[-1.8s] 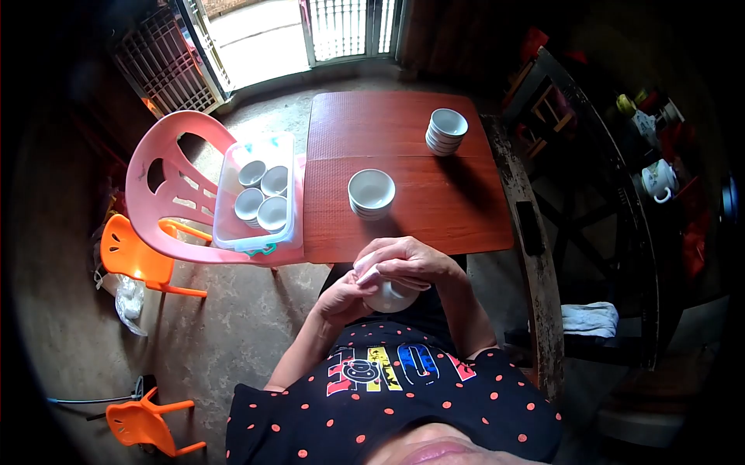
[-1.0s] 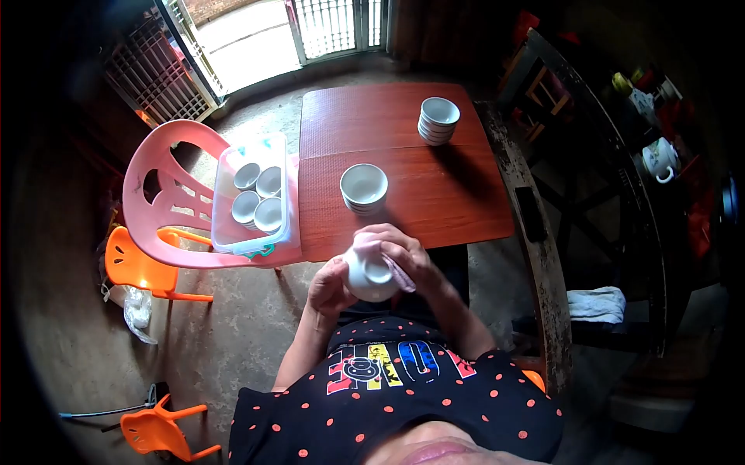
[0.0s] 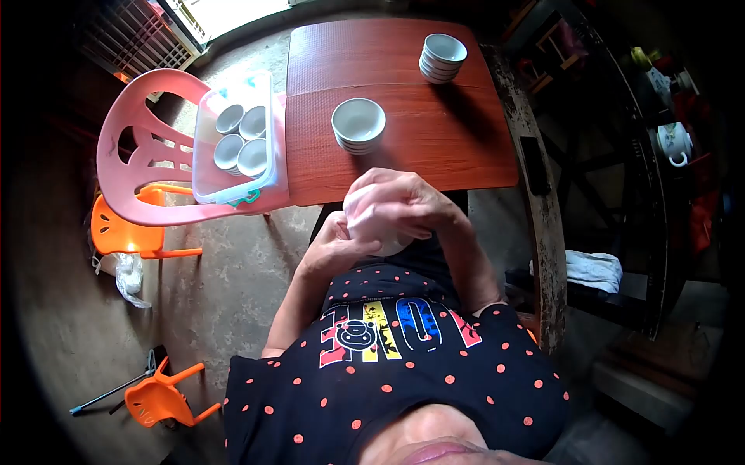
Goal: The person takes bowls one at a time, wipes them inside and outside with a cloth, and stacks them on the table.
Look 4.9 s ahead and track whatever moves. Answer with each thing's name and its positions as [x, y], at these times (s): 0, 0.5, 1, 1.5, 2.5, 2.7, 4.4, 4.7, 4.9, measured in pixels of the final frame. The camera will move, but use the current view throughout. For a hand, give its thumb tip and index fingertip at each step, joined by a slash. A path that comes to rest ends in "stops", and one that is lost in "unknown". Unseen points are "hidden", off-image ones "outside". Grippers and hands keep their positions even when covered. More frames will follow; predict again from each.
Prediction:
white ceramic bowl: [383, 236] [367, 207] [384, 231] [383, 229] [380, 193] [364, 194] [394, 190] [393, 200] [387, 180]
pink cloth: [365, 217] [387, 194] [392, 207] [369, 214] [401, 183] [383, 197] [424, 196] [421, 183] [410, 208]
left hand: [377, 245]/[389, 219] [346, 209]/[369, 187] [364, 227]/[384, 209] [394, 249]/[401, 225] [383, 207]/[392, 184] [361, 203]/[374, 183] [382, 215]/[392, 194] [357, 195]/[382, 184] [346, 183]/[375, 175]
right hand: [381, 209]/[359, 210] [382, 195]/[372, 175] [394, 193]/[371, 198] [383, 214]/[368, 208] [405, 173]/[387, 154] [381, 205]/[380, 175] [426, 173]/[400, 155] [427, 174]/[399, 161] [397, 218]/[405, 187]

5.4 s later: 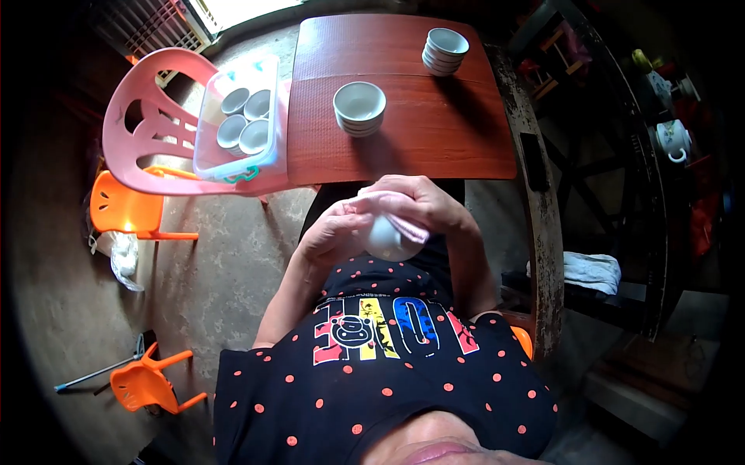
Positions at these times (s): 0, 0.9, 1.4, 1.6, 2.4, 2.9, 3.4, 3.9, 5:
white ceramic bowl: [390, 237] [321, 226] [324, 226] [326, 210] [323, 218] [329, 231] [317, 215] [323, 220] [312, 217]
pink cloth: [390, 213] [319, 274] [319, 269] [313, 259] [318, 258] [345, 244] [323, 239] [324, 252] [325, 247]
left hand: [362, 217]/[383, 205] [287, 215]/[326, 191] [303, 199]/[332, 205] [301, 190]/[322, 192] [295, 200]/[317, 190] [309, 209]/[332, 197] [281, 190]/[330, 192] [294, 193]/[325, 196] [297, 211]/[310, 186]
right hand: [383, 197]/[362, 197] [320, 284]/[323, 245] [334, 288]/[316, 260] [335, 271]/[320, 250] [326, 260]/[315, 246] [331, 265]/[326, 252] [339, 255]/[319, 247] [321, 270]/[316, 249] [319, 248]/[312, 241]

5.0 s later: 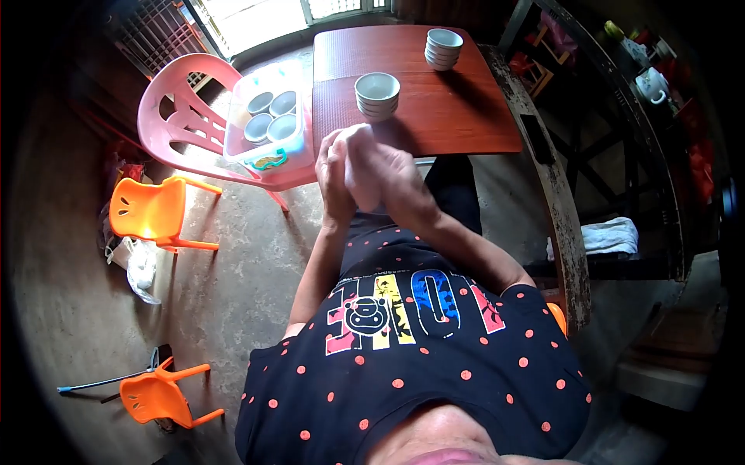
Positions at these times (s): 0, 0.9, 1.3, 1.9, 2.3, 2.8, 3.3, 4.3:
white ceramic bowl: [349, 153] [351, 156] [346, 160] [340, 164] [348, 167] [345, 156] [349, 160] [370, 147]
pink cloth: [364, 169] [351, 184] [353, 173] [338, 190] [345, 202] [349, 162] [346, 191] [395, 152]
left hand: [337, 143]/[346, 130] [314, 139]/[349, 135] [319, 138]/[347, 135] [315, 135]/[354, 141] [329, 142]/[357, 141] [336, 151]/[346, 134] [334, 148]/[348, 137] [385, 171]/[370, 127]
right hand: [360, 165]/[351, 167] [358, 199]/[348, 185] [348, 203]/[343, 188] [359, 210]/[342, 200] [354, 214]/[343, 196] [351, 189]/[343, 185] [353, 199]/[348, 183] [400, 144]/[381, 147]

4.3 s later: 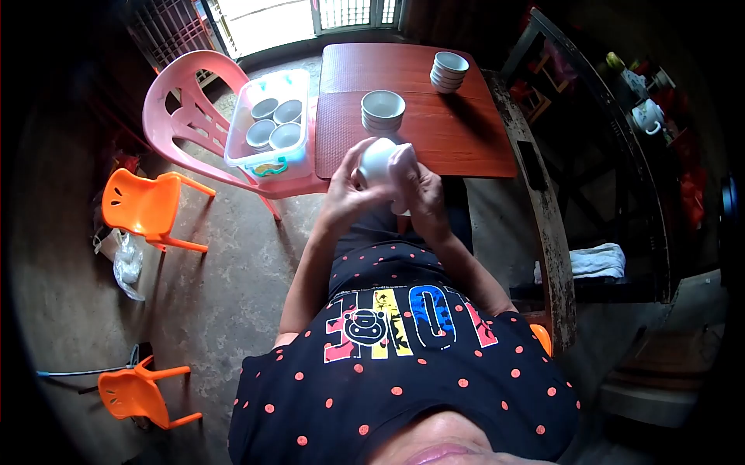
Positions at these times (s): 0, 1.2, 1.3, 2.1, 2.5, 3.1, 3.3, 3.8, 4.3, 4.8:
white ceramic bowl: [377, 164] [392, 170] [386, 162] [417, 193] [412, 210] [412, 217] [397, 172] [394, 166] [396, 181] [416, 147]
pink cloth: [402, 171] [436, 147] [429, 145] [429, 161] [391, 198] [396, 199] [430, 175] [419, 167] [393, 157] [425, 152]
left hand: [390, 188]/[378, 144] [349, 163]/[381, 156] [373, 177]/[384, 158] [406, 223]/[414, 203] [396, 207]/[407, 192] [387, 213]/[408, 193] [387, 195]/[398, 179] [390, 194]/[396, 176] [395, 198]/[400, 187] [415, 181]/[417, 169]
right hand: [408, 163]/[388, 165] [468, 135]/[443, 131] [425, 165]/[424, 146] [408, 189]/[399, 174] [386, 182]/[378, 167] [387, 185]/[376, 174] [431, 166]/[404, 150] [433, 145]/[394, 140] [389, 167]/[381, 154] [420, 145]/[404, 147]

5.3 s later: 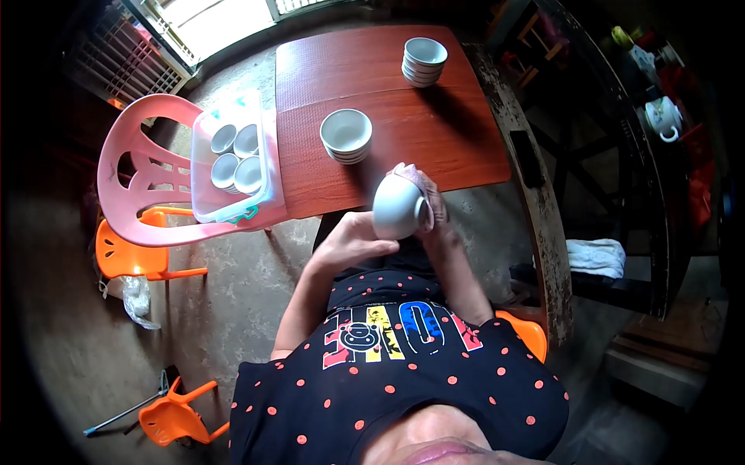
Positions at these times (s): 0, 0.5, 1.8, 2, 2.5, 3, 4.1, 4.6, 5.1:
white ceramic bowl: [399, 207] [385, 222] [374, 190] [373, 165] [347, 118] [356, 125] [441, 80] stops
pink cloth: [417, 188] [407, 196] [394, 180] [395, 189] [398, 215] [413, 164] [454, 123] [408, 229] [408, 229]
stack of white bowls: [347, 139] [347, 139] [347, 139] [347, 139] [347, 139] [357, 142] [438, 95] stops
left hand: [392, 248]/[398, 230] [365, 252]/[381, 230] [379, 214]/[382, 192] [383, 196]/[385, 178] [345, 145]/[351, 139] [354, 145]/[345, 113] [416, 91]/[411, 91] [233, 177]/[234, 173] [257, 179]/[257, 179]
right hand: [412, 179]/[395, 183] [391, 181]/[379, 182] [395, 170]/[380, 157] [404, 173]/[386, 162] [418, 200]/[395, 195] [432, 155]/[410, 148] [465, 118]/[454, 114] [425, 218]/[406, 210] [425, 216]/[405, 210]

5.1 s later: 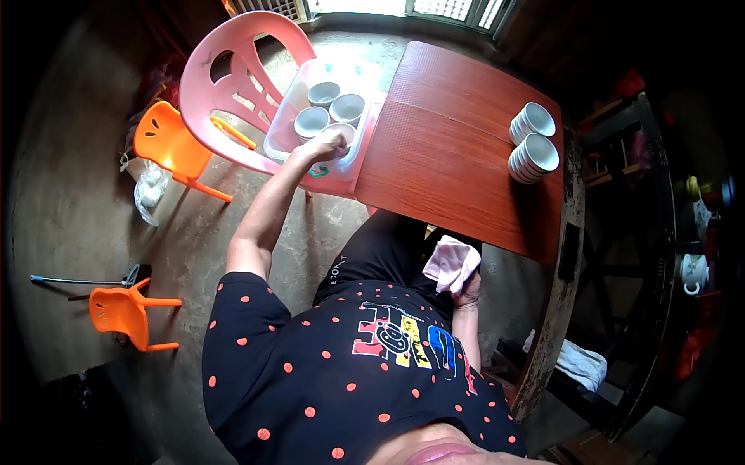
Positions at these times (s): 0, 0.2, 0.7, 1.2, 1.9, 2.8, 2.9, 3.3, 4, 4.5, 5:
pink cloth: [452, 263] [459, 238] [458, 215] [474, 220] [463, 225] [436, 255] [459, 258] [458, 271] [410, 265] [438, 260] [457, 260]
white ceramic bowl: [339, 138] [338, 129] [442, 228] [455, 227] [448, 237] [423, 269] [425, 270] [414, 285] [407, 276] [416, 272] [422, 272]
left hand: [342, 148]/[341, 146] [332, 131]/[334, 128] [434, 238]/[438, 225] [443, 237]/[447, 225] [446, 241]/[450, 229] [424, 273]/[425, 259] [420, 275]/[422, 262] [409, 290]/[411, 280] [414, 274]/[417, 264] [411, 275]/[418, 263] [411, 268]/[424, 258]
right hand: [473, 259]/[457, 245] [486, 238]/[466, 217] [437, 208]/[444, 200] [452, 219]/[458, 213] [456, 223]/[460, 217] [435, 244]/[434, 234] [438, 252]/[445, 237] [436, 261]/[437, 252] [420, 249]/[422, 238] [445, 247]/[434, 246] [447, 251]/[445, 237]

